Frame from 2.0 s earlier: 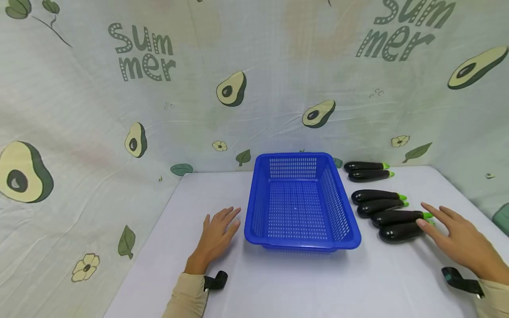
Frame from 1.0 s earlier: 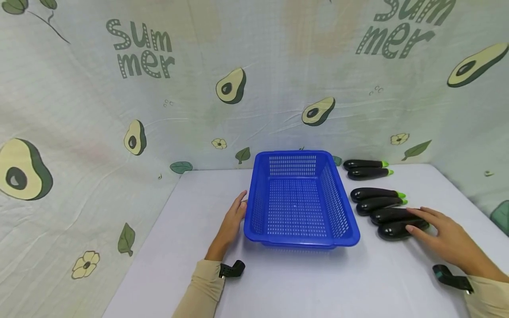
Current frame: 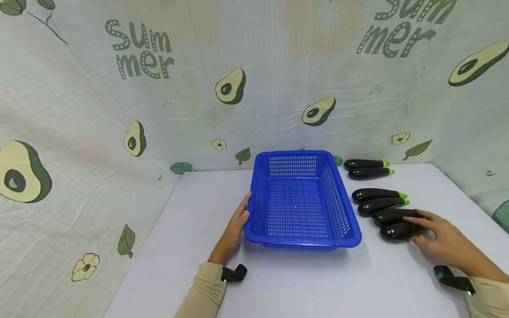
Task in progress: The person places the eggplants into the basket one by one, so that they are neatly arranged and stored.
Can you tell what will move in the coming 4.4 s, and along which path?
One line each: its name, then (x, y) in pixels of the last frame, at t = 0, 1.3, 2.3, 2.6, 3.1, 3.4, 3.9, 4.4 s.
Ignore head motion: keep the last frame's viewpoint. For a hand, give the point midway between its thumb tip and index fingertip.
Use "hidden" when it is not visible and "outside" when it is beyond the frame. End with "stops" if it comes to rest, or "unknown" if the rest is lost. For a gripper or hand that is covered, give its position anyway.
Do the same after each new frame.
dark purple eggplant with green stem: (403, 231) (405, 222) (393, 201) (384, 193) (366, 180) (352, 173) (335, 163) (316, 156)
dark purple eggplant with green stem: (396, 216) (396, 216) (396, 216) (396, 216) (390, 220) (400, 229) (402, 245) (421, 231)
right hand: (415, 231) (414, 228) (402, 206) (395, 198) (375, 184) (362, 177) (344, 164) (324, 157)

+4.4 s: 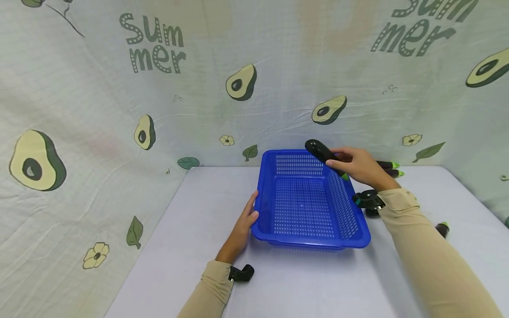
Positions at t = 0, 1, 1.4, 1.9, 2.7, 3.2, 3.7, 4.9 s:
dark purple eggplant with green stem: (324, 155) (305, 160) (300, 160) (300, 162) (297, 168) (297, 171) (296, 175) (296, 176)
right hand: (333, 157) (310, 160) (306, 160) (306, 164) (305, 169) (304, 171) stops

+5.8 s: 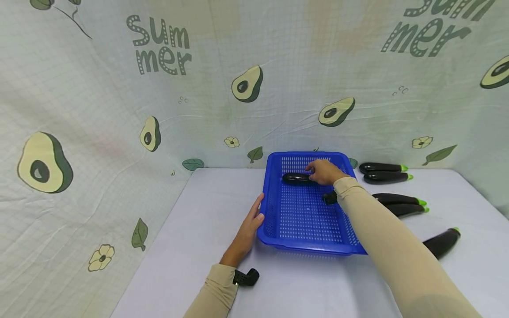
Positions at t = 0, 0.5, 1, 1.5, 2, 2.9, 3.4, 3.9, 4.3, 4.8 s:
dark purple eggplant with green stem: (441, 244) (441, 244) (441, 244) (441, 244) (441, 244) (441, 244) (441, 244) (441, 244) (448, 253) (443, 251)
right hand: (311, 174) (315, 164) (337, 164) (370, 178) (387, 185) (432, 214) (452, 222) (451, 234) (448, 241) (443, 244)

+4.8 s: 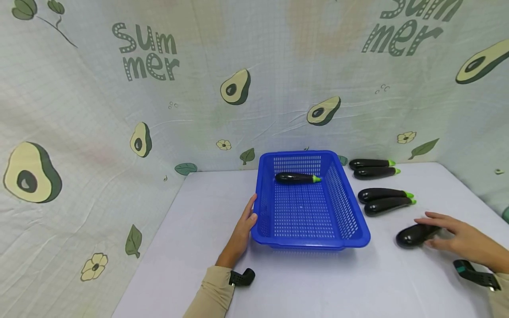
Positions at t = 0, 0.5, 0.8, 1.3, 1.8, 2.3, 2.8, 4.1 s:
dark purple eggplant with green stem: (418, 234) (413, 232) (411, 229) (407, 223) (405, 212) (394, 204) (389, 197) (371, 189)
right hand: (428, 233) (422, 236) (420, 234) (416, 227) (413, 216) (406, 208) (397, 199) (382, 191)

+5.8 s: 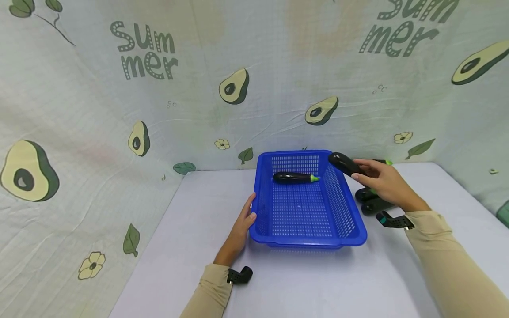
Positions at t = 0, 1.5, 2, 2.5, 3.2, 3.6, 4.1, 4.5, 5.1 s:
dark purple eggplant with green stem: (348, 167) (313, 161) (299, 159) (291, 163) (291, 172) (292, 178) (293, 182) stops
right hand: (358, 169) (321, 161) (308, 158) (298, 161) (298, 172) (298, 177) (301, 181) stops

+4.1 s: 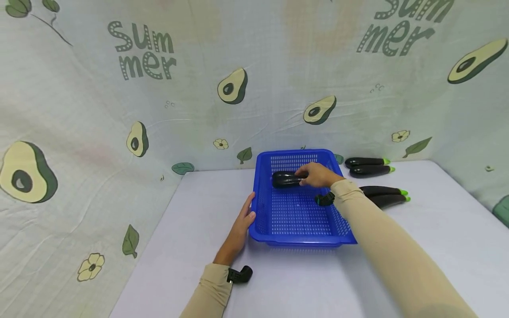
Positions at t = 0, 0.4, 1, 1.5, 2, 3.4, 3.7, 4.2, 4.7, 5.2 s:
right hand: (300, 180) (300, 181) (300, 182) (300, 182) (302, 183) (304, 182) (303, 180) (321, 159) (351, 165) (363, 176)

